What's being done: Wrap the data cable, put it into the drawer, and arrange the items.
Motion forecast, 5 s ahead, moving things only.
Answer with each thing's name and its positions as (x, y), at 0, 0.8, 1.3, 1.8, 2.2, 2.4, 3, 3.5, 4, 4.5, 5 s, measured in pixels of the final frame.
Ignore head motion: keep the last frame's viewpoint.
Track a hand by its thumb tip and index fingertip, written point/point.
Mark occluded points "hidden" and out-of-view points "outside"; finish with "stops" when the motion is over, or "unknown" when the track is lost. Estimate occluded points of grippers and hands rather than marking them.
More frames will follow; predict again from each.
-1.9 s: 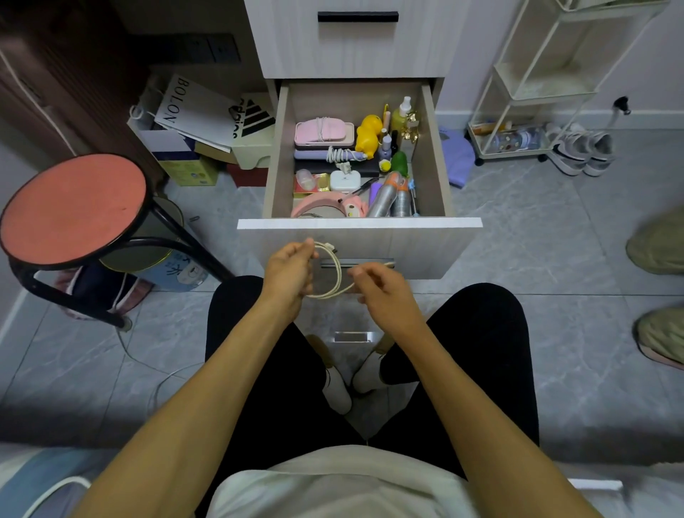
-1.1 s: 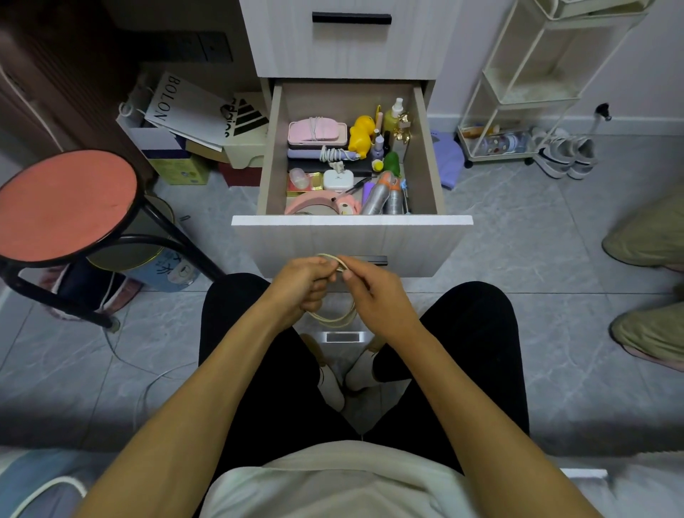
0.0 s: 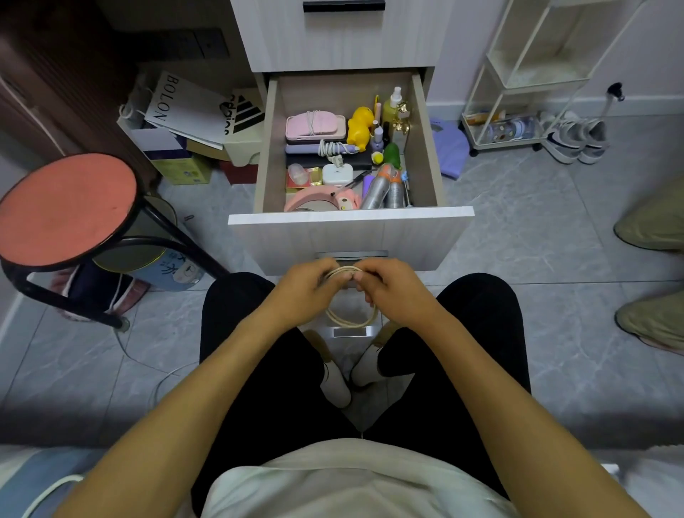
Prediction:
white data cable: (351, 297) (325, 246) (340, 260) (337, 269) (343, 278) (348, 282) (351, 290) (342, 272) (346, 201) (323, 202) (320, 186)
left hand: (349, 272)/(345, 282) (305, 235)/(307, 245) (321, 243)/(315, 264) (313, 244)/(323, 262) (331, 247)/(328, 279) (340, 252)/(325, 277) (341, 257)/(352, 277) (321, 246)/(327, 248) (329, 177)/(322, 191) (311, 186)/(308, 187) (314, 169)/(305, 173)
right hand: (357, 272)/(355, 287) (347, 294)/(346, 284) (372, 258)/(369, 264) (365, 253)/(375, 237) (359, 250)/(356, 268) (361, 241)/(359, 271) (363, 257)/(371, 266) (353, 241)/(354, 254) (366, 181)/(363, 187) (351, 176)/(350, 185) (313, 201)/(325, 154)

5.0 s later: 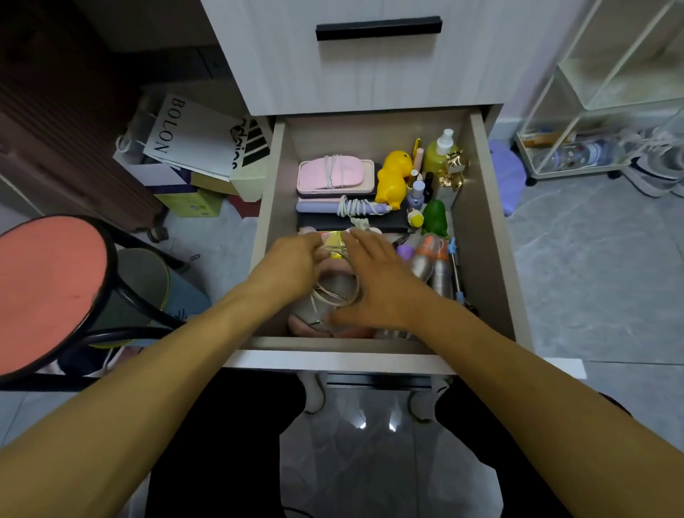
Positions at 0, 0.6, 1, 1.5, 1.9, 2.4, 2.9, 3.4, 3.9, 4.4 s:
white data cable: (336, 281) (329, 300) (327, 309) (332, 303) (331, 305) (336, 307) (336, 307) (337, 302) (337, 314) (340, 303)
left hand: (328, 254)/(315, 257) (304, 265)/(304, 251) (310, 273)/(309, 274) (313, 270)/(312, 272) (316, 275)/(314, 276) (322, 288)/(328, 276) (318, 295)/(322, 277) (319, 309)/(325, 300) (337, 290)/(340, 287) (332, 295)/(339, 289)
right hand: (323, 317)/(343, 234) (337, 319)/(341, 272) (337, 290)/(329, 269) (348, 305)/(343, 291) (352, 297)/(346, 298) (355, 316)/(349, 311) (362, 311)/(355, 309) (365, 297)/(347, 296) (356, 308)/(344, 296) (352, 301)/(352, 297)

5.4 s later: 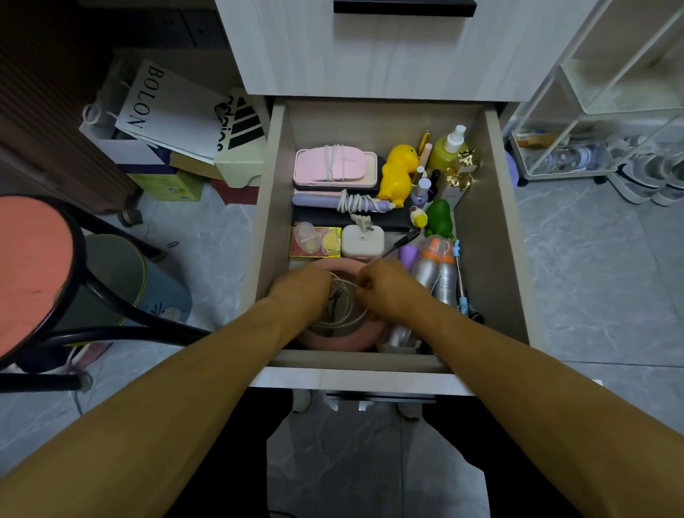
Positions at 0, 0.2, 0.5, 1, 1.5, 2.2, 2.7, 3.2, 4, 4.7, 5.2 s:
white data cable: (341, 303) (340, 302) (344, 304) (340, 307) (345, 306) (346, 304) (350, 307) (346, 308) (354, 311) hidden hidden
silver spray can with orange cap: (447, 283) (447, 283) (447, 283) (447, 283) (447, 283) (447, 283) (447, 283) (447, 283) (447, 283) (447, 283) (454, 299)
pink headband: (342, 304) (342, 304) (342, 304) (342, 304) (342, 304) (342, 304) (342, 304) (342, 304) (356, 306) (359, 308) (346, 309)
left hand: (317, 291)/(321, 292) (319, 291)/(325, 291) (322, 295)/(330, 294) (313, 277)/(316, 282) (322, 287)/(324, 288) (322, 265)/(324, 250) (323, 292)/(333, 288) (331, 293)/(342, 291) (347, 309)/(356, 290) (381, 310)/(411, 294) (381, 305)/(391, 301)
right hand: (359, 288)/(361, 293) (348, 289)/(341, 293) (350, 294)/(344, 286) (363, 294)/(360, 289) (349, 287)/(350, 281) (356, 276)/(351, 270) (369, 286)/(369, 283) (363, 301)/(358, 288) (388, 289)/(374, 281) (466, 316)/(444, 304) (470, 316)/(448, 305)

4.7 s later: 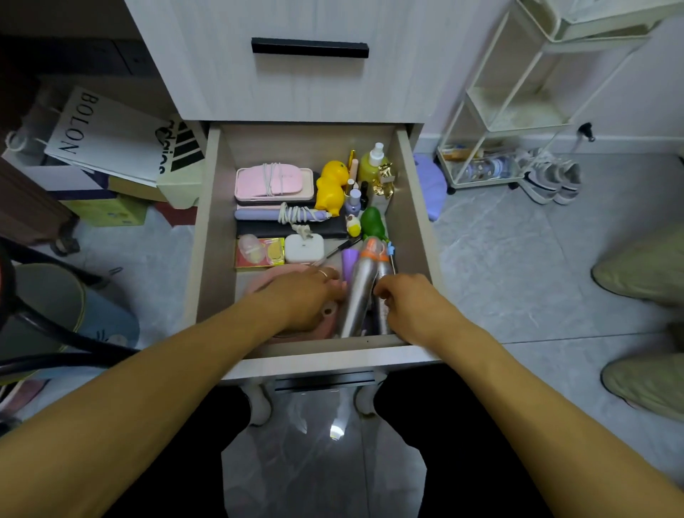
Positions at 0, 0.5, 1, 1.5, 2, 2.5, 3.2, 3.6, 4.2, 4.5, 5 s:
silver spray can with orange cap: (359, 288) (359, 288) (348, 285) (326, 271) (314, 257) (274, 266) (236, 270) (288, 274) (345, 282) (350, 276) (314, 275)
pink headband: (296, 302) (285, 305) (281, 307) (281, 307) (281, 307) (281, 307) (281, 307) (281, 307) (294, 307) (284, 302) (284, 302)
left hand: (324, 308)/(351, 291) (323, 303)/(333, 299) (365, 293)/(351, 286) (340, 281)/(333, 281) (331, 265)/(326, 265) (296, 277)/(292, 264) (269, 274)/(247, 270) (305, 266)/(294, 270) (278, 322)/(273, 317) (332, 269)/(325, 278) (327, 253)/(314, 255)
right hand: (394, 303)/(377, 296) (397, 303)/(380, 296) (401, 300)/(388, 291) (370, 306)/(369, 287) (360, 315)/(358, 310) (340, 332)/(333, 336) (304, 305)/(287, 300) (322, 294)/(323, 283) (341, 312)/(358, 295) (345, 305)/(359, 290) (355, 255)/(355, 267)

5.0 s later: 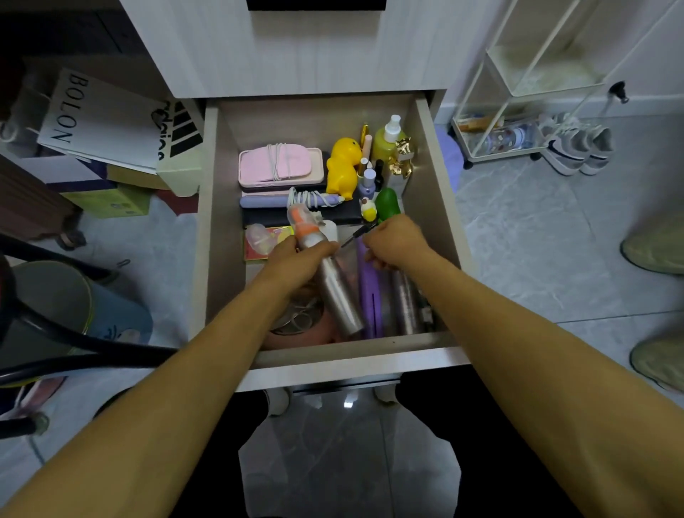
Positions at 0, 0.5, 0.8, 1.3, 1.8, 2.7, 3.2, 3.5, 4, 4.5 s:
silver spray can with orange cap: (326, 270) (316, 270) (339, 271) (358, 284) (314, 279) (295, 274) (272, 281) (277, 282) (282, 279) (283, 282)
silver spray can with orange cap: (405, 294) (405, 294) (405, 294) (405, 294) (407, 275) (359, 267) (314, 283) (326, 282) stops
purple stick-shaped case: (370, 288) (370, 288) (370, 288) (380, 280) (341, 276) (322, 264) (297, 272) (302, 279) (305, 277) (307, 279)
thin black makeup brush: (360, 232) (381, 242) (395, 249) (404, 249) (345, 264) stops
small USB adapter: hidden hidden hidden hidden hidden (384, 318) (384, 318) (384, 318) (369, 302) (348, 231)
left hand: (337, 242)/(323, 244) (327, 242)/(313, 239) (361, 249)/(343, 251) (386, 263)/(358, 255) (345, 247)/(323, 249) (322, 241)/(327, 242) (301, 248)/(296, 252) (307, 254)/(304, 256) (311, 253)/(306, 254) (313, 254)/(307, 256)
right hand: (367, 242)/(368, 255) (347, 246)/(348, 254) (393, 275)/(398, 278) (413, 288)/(413, 281) (404, 292)/(412, 279) (352, 266)/(356, 269) (351, 274)/(344, 276) (383, 292)/(390, 288) (376, 302)/(383, 297) (357, 270)/(362, 280)

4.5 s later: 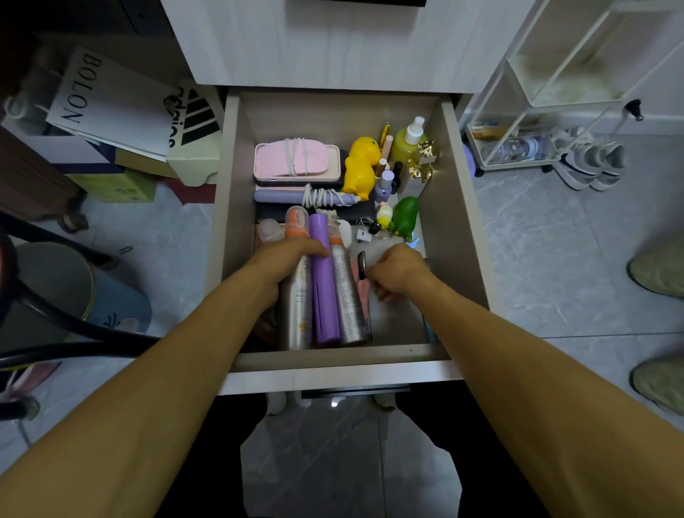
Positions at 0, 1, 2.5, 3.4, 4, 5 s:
silver spray can with orange cap: (296, 280) (320, 276) (363, 286) (381, 282) (363, 278) (390, 287)
silver spray can with orange cap: (345, 285) (380, 280) (430, 282) (441, 275) (445, 270) (445, 270)
purple stick-shaped case: (324, 279) (348, 276) (401, 289) (401, 289) (402, 289) (419, 281)
left hand: (329, 253)/(321, 255) (357, 251)/(345, 247) (399, 260)/(370, 255) (408, 265)/(391, 258) (373, 255)/(365, 256) (387, 275)/(388, 273)
right hand: (370, 272)/(375, 283) (408, 266)/(407, 252) (419, 260)/(420, 250) (423, 267)/(420, 250) (386, 267)/(387, 259) (403, 274)/(420, 261)

